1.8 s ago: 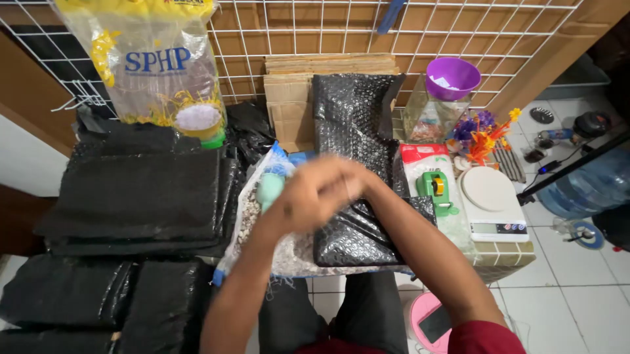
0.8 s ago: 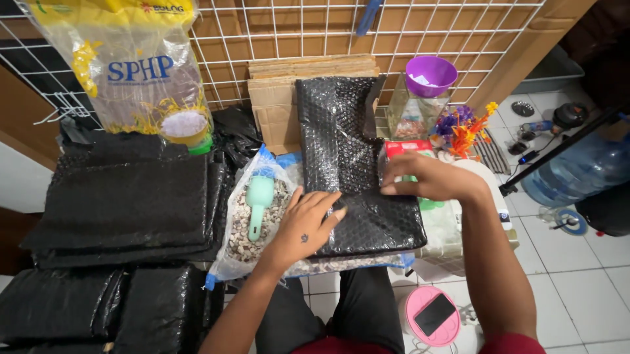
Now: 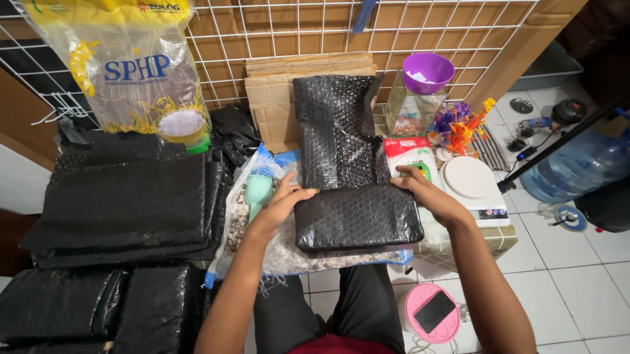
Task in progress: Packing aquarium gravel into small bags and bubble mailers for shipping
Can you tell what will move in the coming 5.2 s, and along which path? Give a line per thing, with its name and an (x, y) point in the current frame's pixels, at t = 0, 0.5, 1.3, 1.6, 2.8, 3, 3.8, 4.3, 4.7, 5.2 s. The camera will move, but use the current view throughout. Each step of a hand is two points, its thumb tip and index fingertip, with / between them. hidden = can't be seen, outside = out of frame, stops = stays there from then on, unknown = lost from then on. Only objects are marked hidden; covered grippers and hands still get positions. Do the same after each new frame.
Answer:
black bubble-wrap package: (354, 197) (356, 196) (355, 197) (357, 198) (356, 200) (355, 200) (359, 207) (362, 221) (360, 223) (359, 234)
left hand: (315, 190)/(293, 173) (314, 191)/(298, 174) (317, 193)/(303, 164) (317, 195)/(304, 166) (318, 201)/(321, 181) (314, 200)/(319, 184) (314, 224)/(312, 227) (339, 266)/(323, 248) (331, 261)/(333, 244) (330, 259)/(329, 242)
right hand: (393, 179)/(395, 167) (395, 178)/(386, 179) (398, 189)/(400, 160) (405, 190)/(402, 168) (397, 190)/(402, 188) (398, 198)/(403, 190) (412, 210)/(413, 209) (410, 206)/(414, 207) (408, 214)/(403, 200) (415, 230)/(419, 236)

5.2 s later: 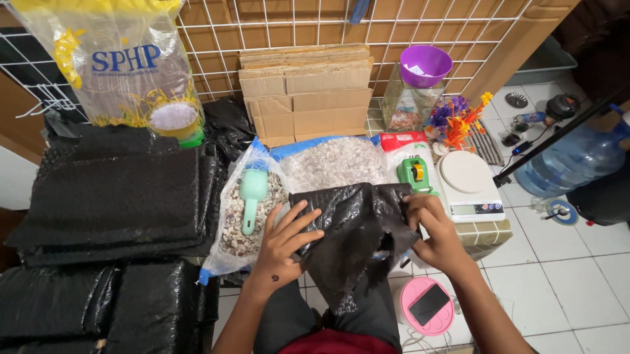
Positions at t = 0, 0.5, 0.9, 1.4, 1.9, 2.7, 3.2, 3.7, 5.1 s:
black bubble-wrap package: (354, 228) (355, 231) (358, 240) (358, 242) (361, 242) (368, 237) (366, 235) (362, 230) (352, 228)
left hand: (325, 253)/(324, 236) (326, 249)/(323, 229) (314, 240)/(307, 211) (315, 238)/(312, 214) (317, 240)/(313, 213) (321, 236)/(316, 209) (319, 234)/(314, 209) (320, 236)/(312, 209) (311, 225)/(312, 207)
right hand: (411, 224)/(415, 230) (398, 249)/(399, 222) (400, 250)/(404, 218) (410, 247)/(401, 212) (427, 204)/(410, 187) (411, 178)/(398, 172) (398, 187)/(392, 177) (392, 178)/(392, 174) (404, 224)/(396, 210)

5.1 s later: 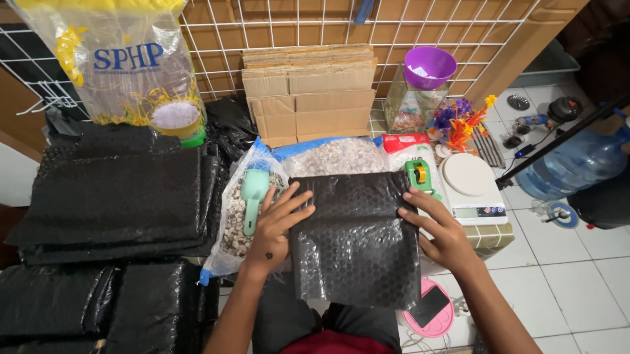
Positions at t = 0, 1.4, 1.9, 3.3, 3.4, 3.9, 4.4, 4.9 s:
black bubble-wrap package: (354, 229) (357, 199) (354, 199) (358, 196) (358, 202) (355, 208) (354, 208) (354, 201)
left hand: (313, 226)/(315, 207) (318, 207)/(316, 178) (321, 230)/(311, 180) (321, 215)/(319, 187) (322, 212)/(318, 185) (321, 188)/(324, 172) (320, 184)/(321, 173) (321, 183)/(318, 173)
right hand: (407, 226)/(399, 212) (403, 171)/(408, 167) (395, 194)/(395, 180) (416, 215)/(406, 191) (415, 211)/(407, 188) (407, 189)/(400, 176) (405, 189)/(405, 175) (403, 178)/(398, 173)

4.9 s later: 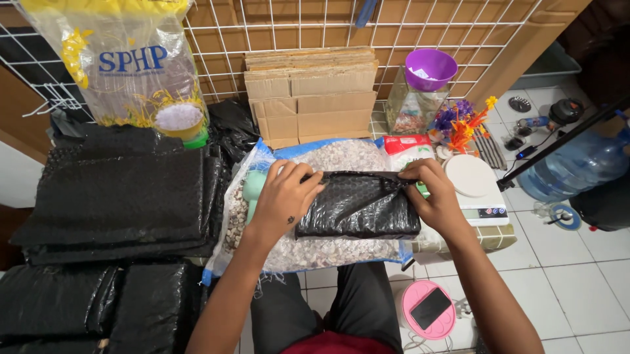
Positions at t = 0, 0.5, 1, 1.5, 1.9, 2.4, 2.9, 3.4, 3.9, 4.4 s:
left hand: (323, 187)/(320, 177) (351, 233)/(324, 178) (349, 237)/(335, 182) (351, 238)/(333, 183) (351, 238)/(333, 183) (351, 239)/(334, 185) stops
right hand: (405, 182)/(401, 177) (405, 181)/(399, 175) (401, 183)/(398, 174) (399, 174)/(400, 174) (397, 174)/(401, 177) (397, 176)/(395, 164) (397, 175)/(403, 163) (408, 174)/(403, 160) (406, 175)/(401, 168) (401, 195)/(398, 188)

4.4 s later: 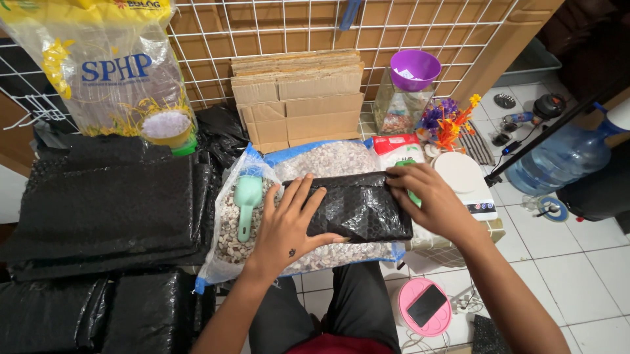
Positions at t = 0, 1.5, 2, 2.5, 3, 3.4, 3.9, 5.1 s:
black bubble-wrap package: (350, 208) (348, 206) (350, 208) (353, 202) (351, 191) (349, 192) (351, 193) (355, 194)
left hand: (344, 241)/(324, 190) (341, 243)/(316, 185) (338, 244)/(319, 185) (344, 249)/(330, 173) (335, 229)/(327, 171) (349, 232)/(336, 168) (353, 228)/(348, 168) (354, 227)/(348, 173)
right hand: (390, 193)/(387, 186) (384, 243)/(381, 186) (386, 249)/(379, 186) (383, 238)/(380, 182) (383, 228)/(378, 172) (382, 228)/(377, 173) (378, 234)/(376, 176) (413, 185)/(415, 190)

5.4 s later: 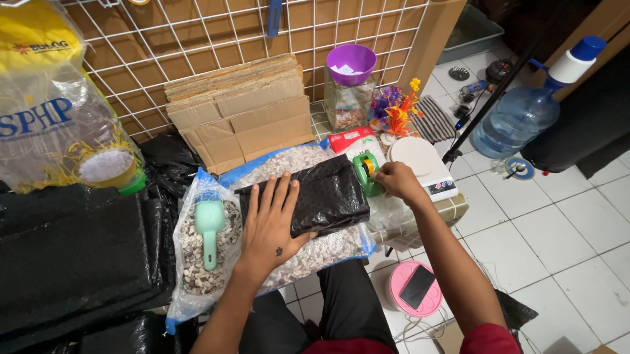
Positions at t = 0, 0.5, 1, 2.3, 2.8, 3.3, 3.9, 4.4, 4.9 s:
piece of clear tape: hidden (377, 179) (378, 185) (366, 181) (287, 184) (294, 184) hidden hidden hidden
right hand: (374, 176)/(376, 177) (376, 178)/(375, 183) (378, 184)/(379, 191) (366, 180)/(368, 180) (290, 185)/(289, 180) (301, 191)/(303, 160) (301, 192)/(304, 161) (303, 190)/(308, 173) (305, 165)/(304, 153)

